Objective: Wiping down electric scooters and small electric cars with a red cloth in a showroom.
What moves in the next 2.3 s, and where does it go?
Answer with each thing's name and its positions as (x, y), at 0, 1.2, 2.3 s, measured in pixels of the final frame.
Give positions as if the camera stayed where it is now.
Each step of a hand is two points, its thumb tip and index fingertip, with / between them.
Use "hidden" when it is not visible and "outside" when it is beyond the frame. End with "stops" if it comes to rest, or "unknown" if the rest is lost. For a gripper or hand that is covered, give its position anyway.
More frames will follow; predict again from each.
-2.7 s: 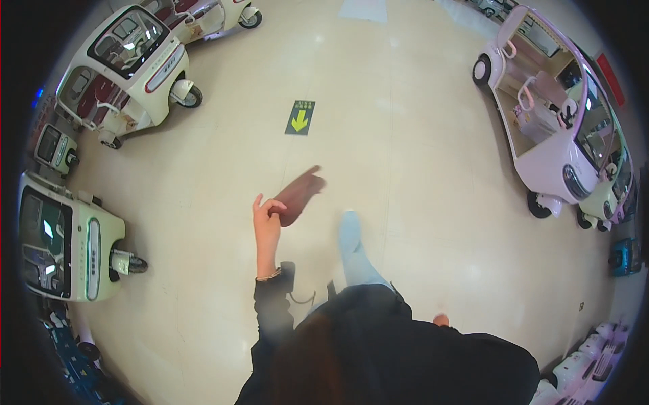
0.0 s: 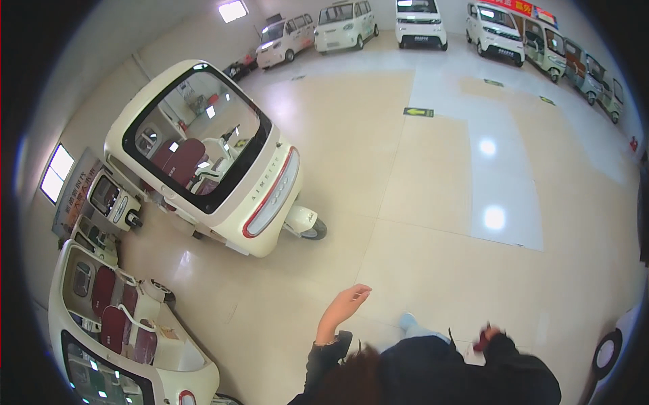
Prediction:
dark red cloth: (482, 341) (394, 154) hidden
left hand: (368, 294)/(369, 290) (300, 115)/(301, 119) (248, 97)/(248, 99)
right hand: (477, 347)/(486, 338) (387, 153)/(391, 155) (312, 106)/(315, 108)

